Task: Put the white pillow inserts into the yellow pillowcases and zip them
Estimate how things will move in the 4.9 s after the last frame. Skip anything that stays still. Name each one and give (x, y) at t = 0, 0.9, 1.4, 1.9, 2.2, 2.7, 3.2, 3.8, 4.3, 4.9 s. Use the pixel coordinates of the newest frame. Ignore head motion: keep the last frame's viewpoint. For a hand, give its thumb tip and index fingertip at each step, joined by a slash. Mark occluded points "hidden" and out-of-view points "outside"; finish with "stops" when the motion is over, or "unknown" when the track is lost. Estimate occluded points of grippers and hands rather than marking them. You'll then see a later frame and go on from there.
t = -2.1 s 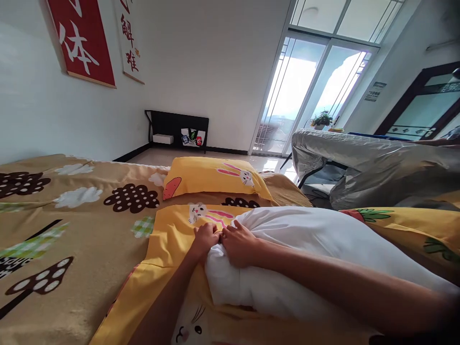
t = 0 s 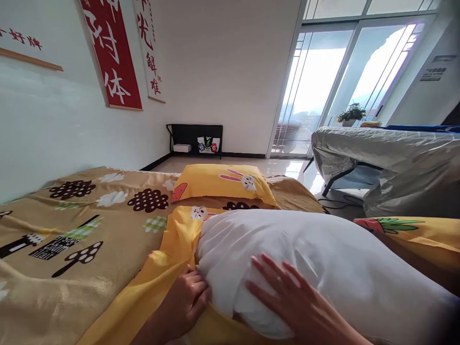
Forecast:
white pillow insert: (316, 268) (312, 276) (306, 282) (295, 274) (300, 265) (299, 261) (308, 264) (301, 275) (325, 277) (312, 288)
yellow rabbit-print pillowcase: (169, 273) (170, 293) (166, 292) (172, 295) (175, 289) (174, 283) (179, 290) (183, 284) (186, 255) (186, 291)
left hand: (210, 287)/(204, 306) (234, 328)/(225, 327) (224, 300)/(211, 299) (198, 247)/(201, 247) (195, 239)/(198, 230) (188, 234)/(193, 227) (213, 214)/(217, 212) (210, 237)/(215, 233) (244, 211)/(244, 211) (207, 241)/(211, 237)
right hand: (274, 299)/(246, 282) (256, 314)/(249, 309) (250, 298)/(231, 279) (224, 227)/(222, 217) (226, 237)/(223, 224) (229, 247)/(226, 243) (224, 261)/(220, 261) (263, 238)/(252, 216) (250, 246)/(241, 244) (260, 241)/(252, 233)

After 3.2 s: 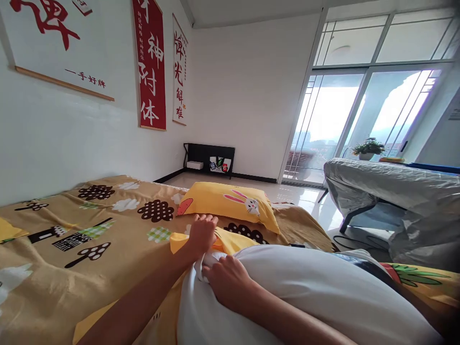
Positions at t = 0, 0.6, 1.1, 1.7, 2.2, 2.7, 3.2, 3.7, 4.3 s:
white pillow insert: (295, 295) (289, 308) (308, 309) (298, 323) (320, 317) (286, 269) (281, 258) (281, 262) (283, 256)
yellow rabbit-print pillowcase: (169, 297) (173, 291) (180, 264) (175, 301) (193, 286) (199, 245) (195, 231) (193, 238) (202, 240)
left hand: (210, 230)/(215, 229) (205, 252)/(210, 249) (239, 231)/(239, 232) (202, 255)/(206, 253) (237, 248)/(234, 254) (219, 226)/(222, 223) (203, 239)/(212, 228) (206, 264)/(207, 266) (230, 259)/(226, 266)
right hand: (213, 276)/(210, 277) (254, 261)/(248, 239) (239, 265)/(231, 263) (251, 264)/(245, 255) (260, 308)/(242, 281) (233, 251)/(229, 232) (233, 250)/(228, 233) (217, 265)/(210, 253) (224, 252)/(215, 246)

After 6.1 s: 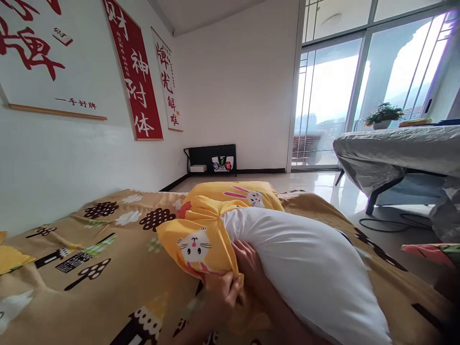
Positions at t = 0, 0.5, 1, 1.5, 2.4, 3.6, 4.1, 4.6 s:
white pillow insert: (302, 266) (315, 268) (306, 265) (308, 265) (306, 267) (305, 263) (300, 272) (288, 332)
yellow rabbit-print pillowcase: hidden (207, 257) (206, 257) (210, 255) (208, 259) (207, 259) (202, 265) (189, 254)
right hand: (235, 256)/(229, 254) (238, 265)/(228, 250) (252, 276)/(237, 238) (253, 256)/(238, 251) (253, 254)/(233, 241) (245, 252)/(232, 247) (243, 254)/(232, 242) (212, 269)/(206, 257)

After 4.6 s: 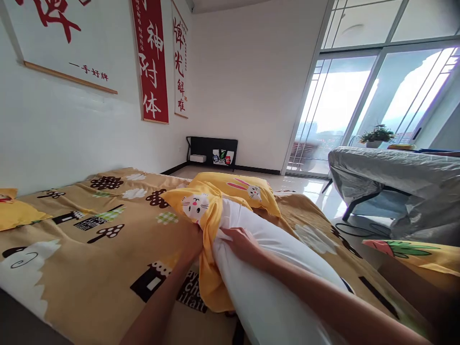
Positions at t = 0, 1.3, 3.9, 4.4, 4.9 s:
white pillow insert: (277, 278) (268, 259) (268, 252) (268, 252) (282, 261)
yellow rabbit-print pillowcase: (203, 225) (187, 242) (173, 277) (175, 275) (191, 260)
left hand: (204, 226)/(206, 228) (202, 253)/(204, 262) unknown
right hand: (224, 235)/(218, 228) (220, 260)/(213, 257) (165, 251)/(170, 249) (170, 242)/(172, 245) (178, 220)/(181, 222)

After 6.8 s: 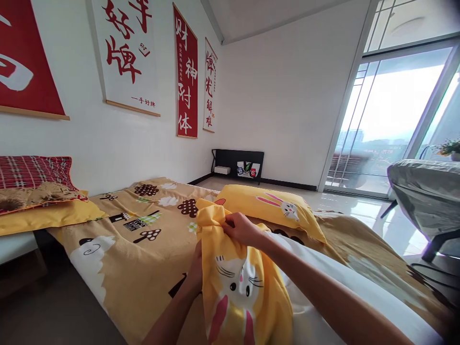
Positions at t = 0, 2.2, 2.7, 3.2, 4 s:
white pillow insert: (338, 292) (353, 308) (349, 320) (369, 296) (323, 257)
yellow rabbit-print pillowcase: (237, 278) (224, 275) (216, 284) (255, 255) (229, 261)
right hand: (219, 230)/(227, 231) (251, 330)/(265, 338) outside/(303, 334) (387, 315)/(361, 284) (306, 284)/(288, 264)

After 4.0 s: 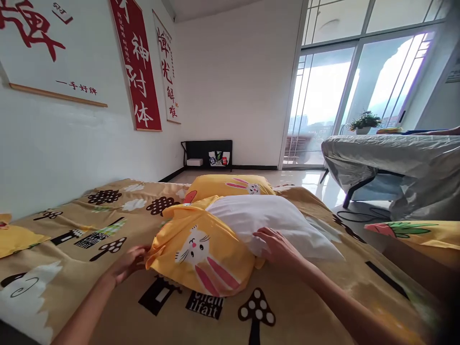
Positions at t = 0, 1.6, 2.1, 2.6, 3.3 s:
white pillow insert: (273, 225) (301, 249) (301, 249) (304, 261) (300, 221)
yellow rabbit-print pillowcase: (201, 251) (210, 277) (201, 299) (193, 295) (191, 218)
left hand: (151, 251)/(155, 251) (150, 268)/(148, 274) (143, 327)/(144, 328) (138, 313)/(141, 312) (164, 230)/(160, 225)
right hand: (266, 251)/(252, 238) (291, 265)/(304, 269) (275, 191)/(274, 194) (247, 208)/(251, 213) (242, 214)/(244, 223)

